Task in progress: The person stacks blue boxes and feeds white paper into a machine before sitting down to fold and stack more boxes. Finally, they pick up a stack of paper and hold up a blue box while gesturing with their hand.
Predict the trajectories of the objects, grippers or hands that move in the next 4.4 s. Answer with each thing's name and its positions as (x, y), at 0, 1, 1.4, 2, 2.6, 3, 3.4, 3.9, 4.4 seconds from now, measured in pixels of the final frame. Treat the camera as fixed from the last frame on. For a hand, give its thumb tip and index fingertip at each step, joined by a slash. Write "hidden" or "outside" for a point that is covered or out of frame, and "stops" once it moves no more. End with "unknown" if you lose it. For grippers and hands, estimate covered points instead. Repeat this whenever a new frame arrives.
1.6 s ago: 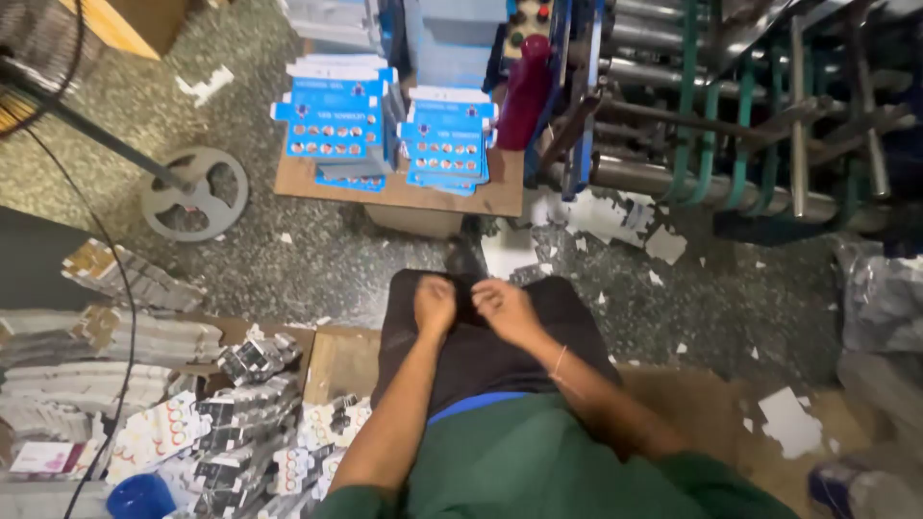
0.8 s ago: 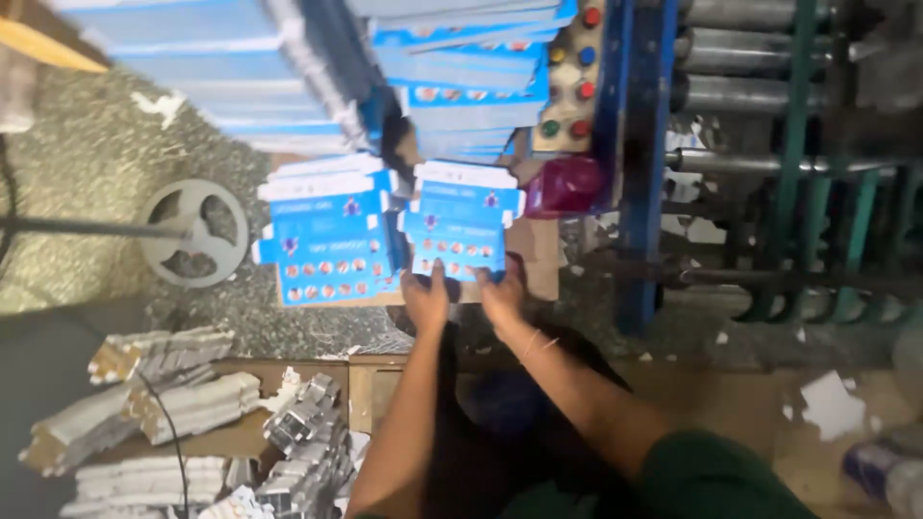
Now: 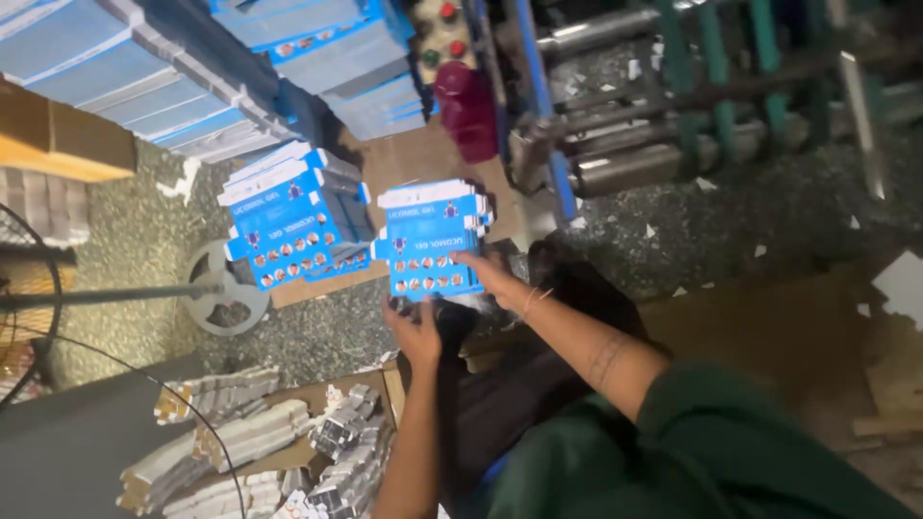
stack of flat blue-and-white carton blanks: (433, 242) (444, 197) (446, 201) (446, 202) (426, 195) (426, 197) (425, 200) (446, 206) (496, 322)
left hand: (421, 296)/(389, 291) (432, 232)/(403, 156) (437, 233)/(414, 180) (439, 242)/(397, 195) (423, 230)/(377, 190) (429, 232)/(381, 184) (430, 229)/(380, 185) (448, 242)/(409, 203) (452, 281)/(436, 275)
right hand: (454, 254)/(452, 257) (449, 228)/(468, 149) (450, 237)/(468, 172) (478, 241)/(491, 175) (463, 230)/(481, 175) (467, 229)/(479, 161) (449, 241)/(474, 163) (465, 241)/(482, 182) (501, 341)/(508, 313)

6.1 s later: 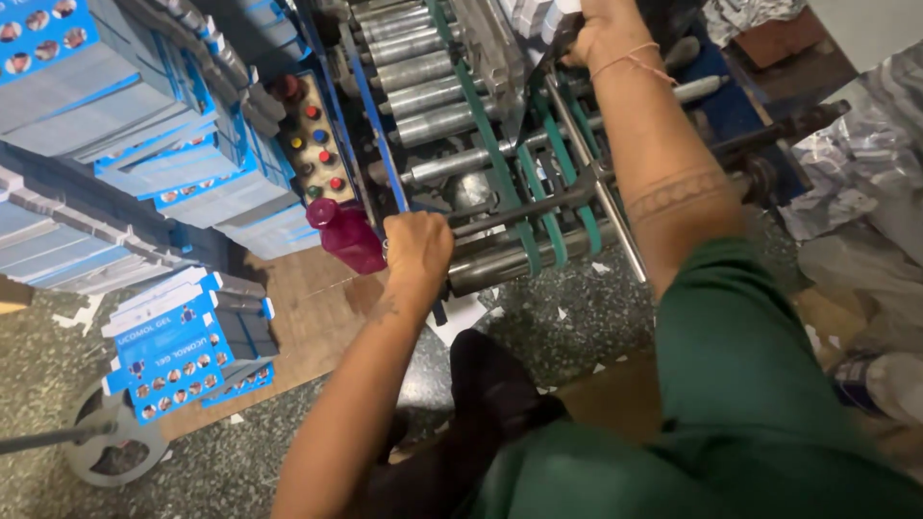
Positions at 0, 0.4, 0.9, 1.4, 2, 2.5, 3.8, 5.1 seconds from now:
stack of flat blue-and-white carton blanks: (539, 14) (537, 25) (538, 23) outside stops
left hand: (438, 231)/(435, 242) (438, 228)/(434, 240) (438, 227)/(435, 238) (436, 222)/(433, 231) (438, 226)/(436, 234) (442, 227)/(437, 235) (480, 243)/(464, 241) (447, 395)/(452, 384)
right hand: outside outside/(555, 16) (562, 12)/(569, 31) outside outside/(616, 30) outside/(582, 25) (504, 174)/(546, 118) (414, 425)/(416, 411)

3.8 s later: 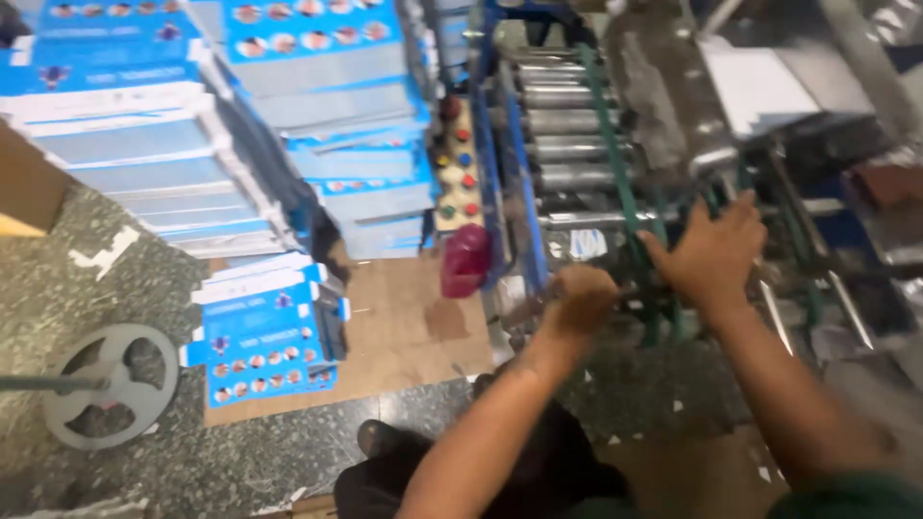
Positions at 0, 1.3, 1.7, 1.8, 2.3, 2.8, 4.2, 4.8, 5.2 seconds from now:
left hand: (598, 288)/(583, 282) (498, 422)/(504, 412) (503, 429)/(506, 422) (514, 438)/(517, 436) (490, 432)/(491, 432) (472, 457)/(474, 453) (453, 450)/(463, 451) (439, 439)/(451, 439) (466, 454)/(469, 458)
right hand: (646, 231)/(708, 192) (466, 445)/(468, 431) outside outside (491, 445)/(481, 450) (473, 460)/(462, 464) (461, 466)/(462, 464) (469, 458)/(469, 463) (472, 464)/(471, 469)

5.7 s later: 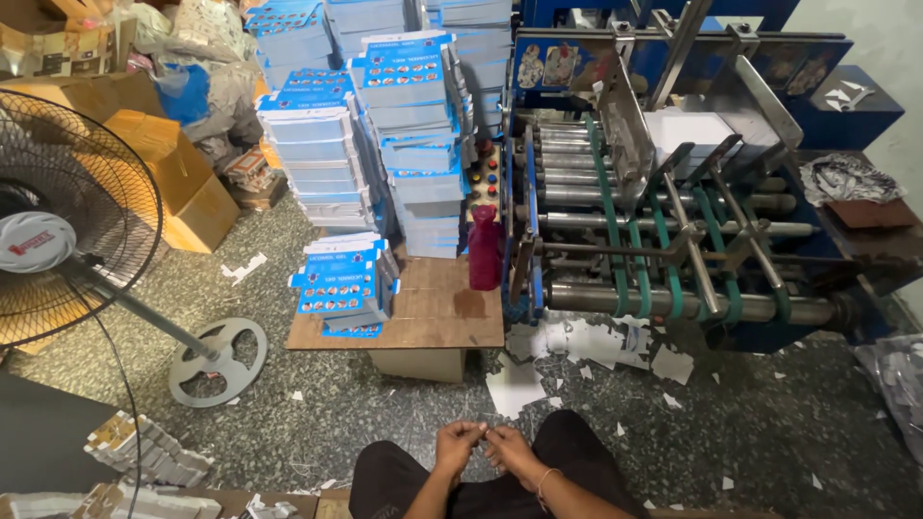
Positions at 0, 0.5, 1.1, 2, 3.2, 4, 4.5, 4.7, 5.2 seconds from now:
left hand: (486, 424)/(482, 430) (484, 426)/(485, 438) (478, 420)/(483, 428) (483, 427)/(487, 438) (489, 420)/(490, 420) (495, 425)/(490, 428) (466, 406)/(474, 410) (469, 409)/(476, 412) (495, 433)/(492, 435)
right hand: (485, 431)/(483, 442) (483, 430)/(484, 444) (486, 427)/(488, 444) (488, 434)/(491, 440) (496, 417)/(496, 427) (496, 425)/(498, 426) (496, 418)/(496, 425) (497, 418)/(498, 427) (498, 434)/(501, 436)

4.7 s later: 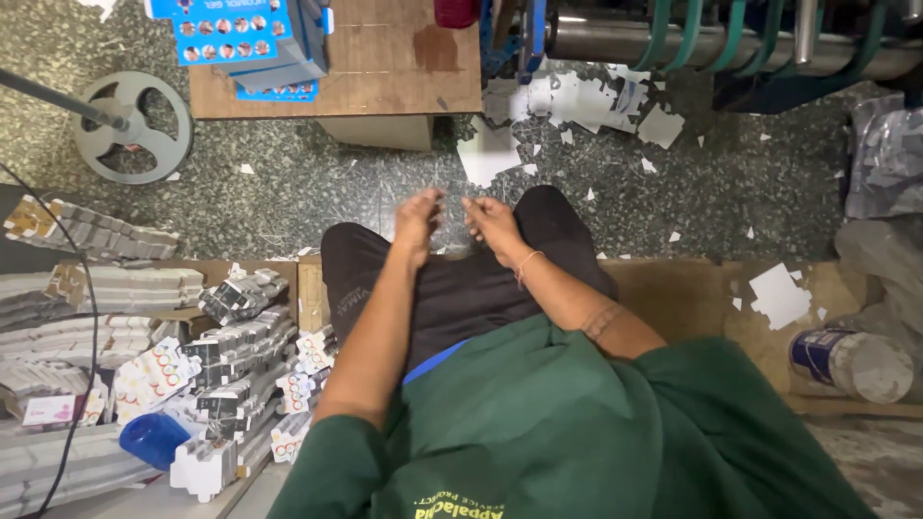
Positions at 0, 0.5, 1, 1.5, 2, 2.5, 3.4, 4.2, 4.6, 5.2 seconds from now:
left hand: (432, 193)/(440, 195) (463, 218)/(459, 219) (452, 202)/(462, 211) (453, 207)/(453, 207) (453, 227)/(445, 222) (449, 231)/(443, 236) (427, 193)/(427, 191) (452, 205)/(445, 201) (452, 206)/(446, 205) (412, 184)/(422, 185)
right hand: (465, 202)/(466, 211) (466, 218)/(469, 219) (466, 210)/(468, 213) (467, 208)/(478, 210) (465, 223)/(479, 212) (453, 237)/(469, 217) (465, 195)/(477, 196) (452, 199)/(469, 192) stops

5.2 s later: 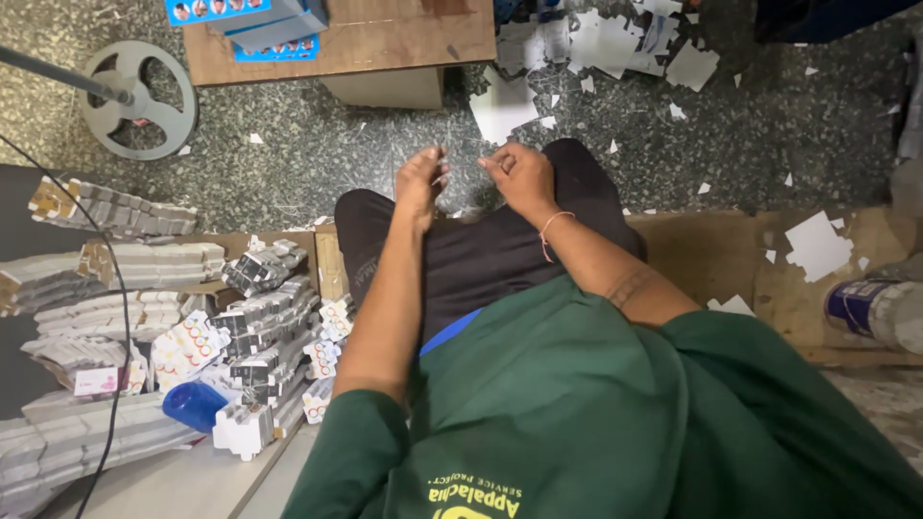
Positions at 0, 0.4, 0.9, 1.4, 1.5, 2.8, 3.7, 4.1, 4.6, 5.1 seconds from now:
left hand: (434, 151)/(444, 152) (473, 172)/(470, 165) (478, 176)/(478, 166) (469, 168)/(473, 168) (470, 169)/(474, 168) (478, 185)/(474, 182) (482, 188)/(477, 193) (482, 189)/(478, 193) (477, 196)/(474, 196) (473, 190)/(472, 190)
right hand: (479, 164)/(496, 166) (478, 167)/(495, 166) (478, 171)/(495, 163) (479, 174)/(480, 166) (479, 175)/(479, 168) (483, 185)/(493, 187) (484, 191)/(489, 196) (486, 193)/(488, 196) stops

